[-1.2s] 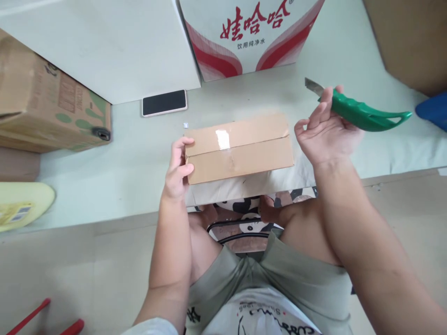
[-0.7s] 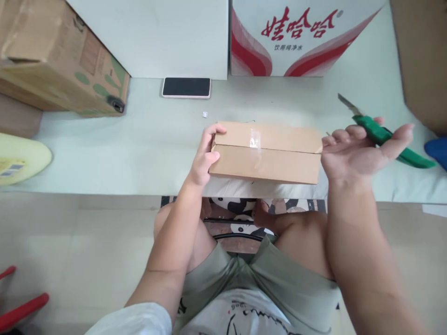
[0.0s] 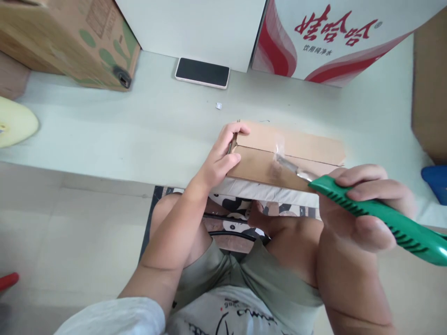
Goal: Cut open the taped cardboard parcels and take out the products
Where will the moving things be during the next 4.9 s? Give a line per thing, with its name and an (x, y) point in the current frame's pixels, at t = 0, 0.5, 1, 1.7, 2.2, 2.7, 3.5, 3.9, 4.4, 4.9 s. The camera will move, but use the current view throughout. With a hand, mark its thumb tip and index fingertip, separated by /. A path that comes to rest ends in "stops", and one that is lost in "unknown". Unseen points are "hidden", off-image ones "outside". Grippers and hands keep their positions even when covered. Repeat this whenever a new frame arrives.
plain brown cardboard parcel: (286, 158) (287, 157) (288, 156) (287, 158) (284, 158) (290, 161) (295, 162) (292, 163) (301, 159) (290, 160)
green utility knife: hidden hidden hidden hidden (392, 169) (373, 149) (373, 149) (373, 149) hidden hidden
left hand: (241, 158)/(249, 134) (241, 157)/(249, 134) (241, 158)/(248, 134) (240, 158)/(247, 131) (238, 154)/(226, 143) (229, 149)/(230, 150) (223, 154)/(256, 160) (221, 155)/(244, 159) (224, 152)/(226, 149) unknown
right hand: (351, 215)/(346, 199) (339, 208)/(331, 192) (341, 195)/(335, 186) (395, 209)/(380, 199) (336, 156)/(344, 151) (344, 159)/(338, 152) (350, 209)/(311, 173) (339, 201)/(299, 165) (390, 184)/(350, 175) (362, 178)/(349, 167)

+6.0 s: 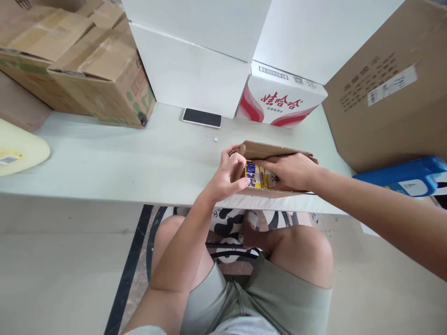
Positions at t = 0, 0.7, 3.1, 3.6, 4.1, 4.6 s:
yellow product box: (263, 177) (265, 178) (379, 9) (284, 93) (379, 136) (358, 156)
left hand: (248, 181)/(243, 171) (249, 202)/(242, 143) outside/(356, 2) (272, 63)/(263, 79) (277, 94)/(271, 82) (247, 147)/(246, 146)
right hand: (272, 185)/(252, 165) (273, 186)/(254, 168) (358, 37)/outside (305, 74)/(281, 84) (362, 143)/(344, 134) (343, 161)/(341, 166)

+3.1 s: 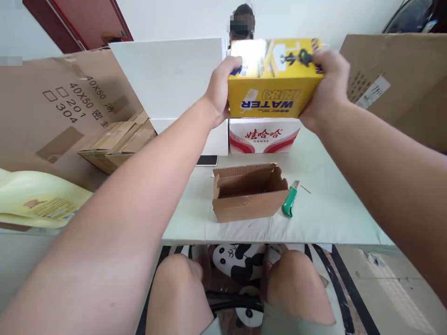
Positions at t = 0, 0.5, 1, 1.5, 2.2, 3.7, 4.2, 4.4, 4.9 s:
plain brown cardboard parcel: (249, 193) (249, 193) (249, 193) (252, 189) (263, 175) (248, 184) (272, 179) (291, 171) (329, 154)
yellow product box: (274, 78) (250, 133) (311, 157) (339, 171) (286, 142) stops
left hand: (243, 60)/(259, 80) (234, 117)/(234, 127) (231, 140)/(231, 131) (226, 181)/(226, 179) (237, 173)/(237, 174) (213, 180)/(207, 181) (205, 167)/(208, 163) (203, 166)/(206, 162) (207, 166)/(214, 170)
right hand: (274, 93)/(272, 69) (267, 114)/(256, 123) (342, 158)/(323, 152) (353, 175)/(355, 182) unknown

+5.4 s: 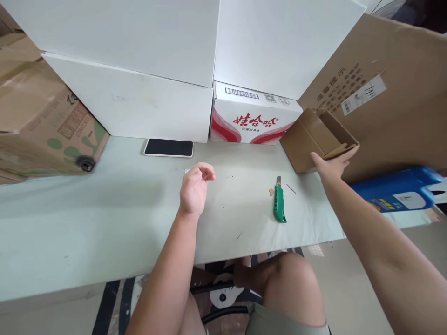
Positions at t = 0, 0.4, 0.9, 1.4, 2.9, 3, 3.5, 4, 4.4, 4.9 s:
plain brown cardboard parcel: (317, 141) (303, 120) hidden hidden hidden hidden hidden hidden (306, 120) (306, 120)
taped cardboard parcel with green print: (52, 126) (52, 126) (52, 126) (52, 126) (52, 126) (52, 126) (51, 132) (35, 153) (48, 166) (50, 171)
left hand: (200, 171)/(210, 176) (203, 166)/(210, 172) (182, 172)/(194, 177) (46, 206)/(86, 201) (3, 221)/(32, 217) (3, 220)/(32, 217) outside/(18, 217) outside outside unknown
right hand: (309, 160)/(358, 147) (289, 126)/(325, 113) unknown

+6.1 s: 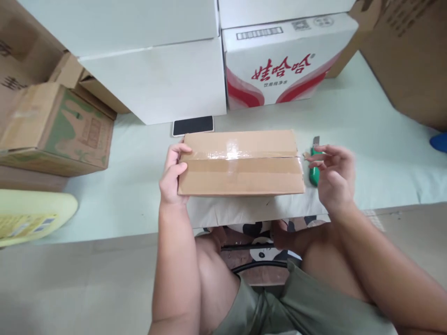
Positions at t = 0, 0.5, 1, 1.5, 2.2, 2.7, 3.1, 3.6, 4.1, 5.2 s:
green utility knife: (315, 163) (320, 163) (340, 149) (409, 163) (415, 156) (410, 157) (402, 157) (407, 165) (399, 157) (409, 157)
taped cardboard parcel with green print: (241, 164) (277, 174) (290, 178) (291, 179) (295, 183) (298, 184) (293, 179) stops
left hand: (187, 165)/(186, 153) (223, 176)/(212, 169) (235, 178)/(224, 169) (229, 173)/(229, 168) (245, 176)/(241, 173) (246, 176)/(238, 173) (244, 175)/(236, 173) stops
right hand: (321, 169)/(320, 143) (312, 173)/(318, 153) (342, 160)/(334, 142) (383, 174)/(408, 160) outside/(442, 161) unknown

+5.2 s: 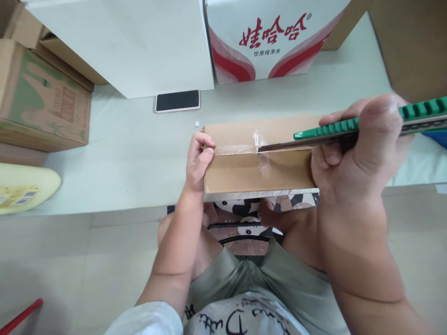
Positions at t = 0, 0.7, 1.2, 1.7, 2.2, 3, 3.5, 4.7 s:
green utility knife: (360, 127) (356, 122) (361, 123) (372, 133) (384, 135) outside (360, 133) (309, 138)
taped cardboard parcel with green print: (263, 156) (262, 157) (261, 156) (265, 155) (260, 156) (261, 159) (277, 161) (287, 184)
left hand: (211, 151)/(209, 149) (212, 150)/(210, 149) (212, 150)/(208, 149) (212, 150)/(208, 149) (213, 147)/(207, 148) (222, 149)/(210, 144) (259, 188)/(254, 153) (258, 222)/(256, 223)
right hand: (377, 83)/(356, 120) (338, 91)/(336, 118) (342, 101)/(360, 112) (361, 122)/(378, 131) (364, 119)/(392, 132) outside/(446, 128) (333, 129)/(340, 115) (304, 143)/(298, 129)

